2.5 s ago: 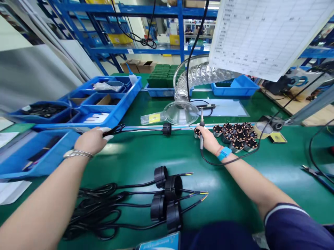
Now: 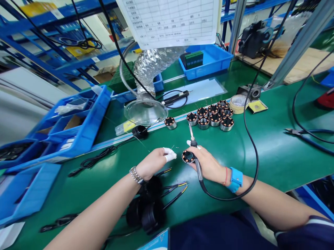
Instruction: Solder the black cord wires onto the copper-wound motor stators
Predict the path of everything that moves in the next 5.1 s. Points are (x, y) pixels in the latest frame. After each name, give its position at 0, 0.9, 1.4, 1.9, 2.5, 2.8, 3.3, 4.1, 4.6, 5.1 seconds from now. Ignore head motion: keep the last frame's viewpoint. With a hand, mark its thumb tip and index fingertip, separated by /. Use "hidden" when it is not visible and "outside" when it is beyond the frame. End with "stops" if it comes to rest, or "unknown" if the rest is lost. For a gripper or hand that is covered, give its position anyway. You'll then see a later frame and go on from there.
soldering iron: (196, 157) (194, 158) (196, 157) (197, 156) (178, 161) (177, 161) (183, 152) (186, 149) (178, 154) (194, 157)
thin solder wire: (140, 141) (143, 145) (139, 134) (137, 135) (138, 138) (130, 136) (134, 136) (130, 139) (129, 136) (140, 134)
black cord with round cap: (76, 217) (76, 217) (64, 217) (77, 212) (98, 198) (89, 201) (91, 199) (95, 198) (95, 198) (103, 195)
copper-wound motor stator: (188, 156) (188, 156) (187, 155) (188, 155) (174, 158) (173, 158) (175, 160) (175, 160) (181, 158) (187, 157)
left hand: (179, 157)/(176, 160) (186, 161)/(180, 166) (162, 174)/(160, 173) (155, 157)/(157, 156) (159, 166)/(164, 164) (152, 161)/(161, 149) (166, 159)/(171, 159) (163, 154)/(166, 162) (165, 156)/(167, 162) (169, 150)/(170, 155)
right hand: (191, 164)/(186, 153) (190, 163)/(185, 153) (189, 162)/(185, 150) (188, 162)/(187, 147) (172, 161)/(166, 155) (171, 160)/(165, 154) (170, 157)/(172, 144) (172, 155)/(171, 144) (169, 156)/(165, 149) (189, 165)/(184, 153)

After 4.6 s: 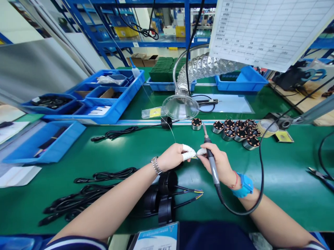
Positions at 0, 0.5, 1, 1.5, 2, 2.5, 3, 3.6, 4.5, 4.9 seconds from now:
soldering iron: (211, 157) (218, 165) (248, 172) (243, 162) (242, 161) (242, 160) (243, 160) (249, 159) (221, 162) (217, 161)
thin solder wire: (169, 126) (177, 127) (179, 128) (178, 128) (178, 128) (178, 128) (178, 128) (178, 128) (178, 128) (173, 130)
black cord with round cap: (131, 171) (148, 169) (159, 166) (160, 164) (161, 163) (162, 162) (161, 163) (161, 164) (159, 166) (148, 170)
right hand: (201, 157)/(200, 148) (210, 170)/(209, 158) (228, 163)/(226, 154) (227, 159)/(223, 156) (226, 158)/(221, 155) (226, 157)/(221, 154) (226, 157)/(222, 154) (231, 154)/(227, 150) (209, 161)/(208, 151) (207, 160)/(204, 149)

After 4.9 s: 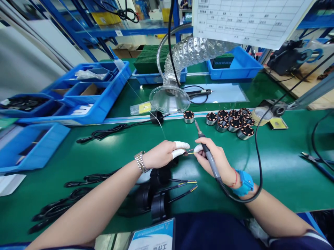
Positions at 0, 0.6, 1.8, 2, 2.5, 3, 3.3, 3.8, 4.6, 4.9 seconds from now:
soldering iron: (209, 154) (214, 155) (217, 152) (211, 155) (216, 156) (242, 162) (242, 162) (239, 160) stops
thin solder wire: (160, 125) (160, 128) (158, 126) (161, 126) (163, 126) (166, 129) stops
black cord with round cap: (115, 174) (126, 170) (127, 171) (128, 171) (129, 170) stops
left hand: (186, 152)/(191, 152) (190, 157)/(194, 155) (192, 152)/(191, 156) (191, 152)/(191, 156) (191, 154)/(191, 157) stops
right hand: (198, 154)/(195, 143) (197, 154)/(199, 140) (200, 152)/(202, 141) (200, 157)/(199, 145) (203, 156)/(202, 146) (224, 159)/(218, 156) (222, 160)/(216, 156) stops

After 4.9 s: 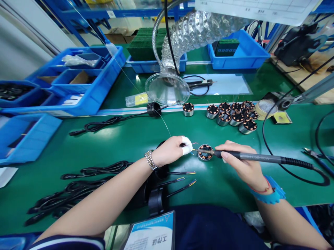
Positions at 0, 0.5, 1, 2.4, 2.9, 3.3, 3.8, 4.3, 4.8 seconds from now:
soldering iron: (243, 156) (246, 156) (247, 159) (207, 155) (209, 154) (216, 154) (211, 155) (214, 154) (245, 164)
thin solder wire: (164, 122) (164, 121) (163, 121) (149, 117) (160, 120) (160, 122) (152, 123) (155, 121) (157, 121)
black cord with round cap: (125, 165) (125, 165) (126, 165) (111, 168) (119, 167) (120, 167) (119, 167) (120, 166) (124, 165)
copper-wound motor stator: (205, 152) (205, 152) (205, 152) (203, 155) (203, 155) (203, 155) (200, 153) (198, 149) (200, 149)
left hand: (192, 150)/(191, 152) (192, 150)/(191, 153) (193, 149)/(191, 152) (179, 146)/(184, 144) (193, 154)/(194, 155) (192, 156)/(193, 158) (191, 151)/(191, 154) stops
right hand: (222, 154)/(216, 150) (226, 153)/(220, 149) (225, 152)/(223, 143) (199, 156)/(196, 145) (197, 157)/(198, 145) (201, 155)/(205, 141) (202, 153)/(196, 145) (201, 154)/(200, 142) (224, 160)/(217, 156)

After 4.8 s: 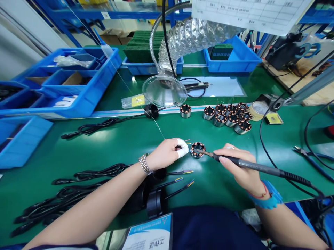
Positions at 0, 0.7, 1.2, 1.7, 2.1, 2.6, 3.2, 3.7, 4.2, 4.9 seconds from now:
soldering iron: (241, 162) (239, 161) (238, 160) (239, 160) (243, 161) (295, 146) (278, 132) (204, 156) (230, 145) (216, 156)
thin solder wire: (156, 122) (156, 123) (156, 124) (156, 124) (156, 123) (156, 124) (155, 121) (144, 123) (154, 115) (161, 117)
black cord with round cap: (122, 167) (122, 167) (122, 167) (122, 167) (122, 167) (122, 167) (120, 168) (122, 170) (133, 169) (121, 165)
copper-wound motor stator: (198, 150) (198, 150) (198, 150) (198, 150) (198, 150) (198, 150) (198, 150) (197, 150) (211, 163) (207, 151)
left hand: (188, 151)/(187, 155) (187, 152)/(187, 155) (187, 152)/(187, 155) (188, 152)/(188, 154) (188, 152)/(188, 155) (188, 152)/(188, 155) (190, 150)/(189, 153) (180, 148)/(183, 140) (178, 148)/(173, 156) (182, 148)/(185, 145)
right hand: (221, 159)/(214, 155) (217, 158)/(211, 154) (218, 158)/(211, 154) (219, 159)/(213, 154) (223, 158)/(217, 153) (277, 138)/(275, 129) (261, 125)/(262, 118) (199, 159)/(195, 154) (209, 144)/(207, 143) (207, 159)/(205, 152)

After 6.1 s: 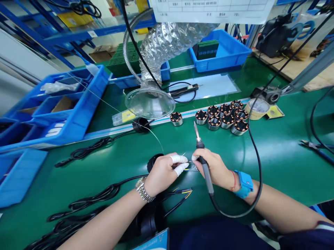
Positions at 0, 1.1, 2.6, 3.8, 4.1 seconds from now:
soldering iron: (204, 162) (202, 156) (202, 160) (202, 156) (203, 156)
thin solder wire: (152, 133) (152, 133) (142, 134) (147, 134) (146, 135)
black cord with round cap: (116, 187) (113, 192) (104, 196) (112, 195) (111, 195)
left hand: (187, 164)/(188, 163) (186, 163)/(189, 160) (177, 165)/(179, 166) (186, 162)/(187, 166) (186, 162)/(187, 166)
right hand: (198, 161)/(193, 159) (195, 158)/(192, 150) (198, 165)/(192, 158) (194, 162)/(191, 151) (194, 161)/(192, 150)

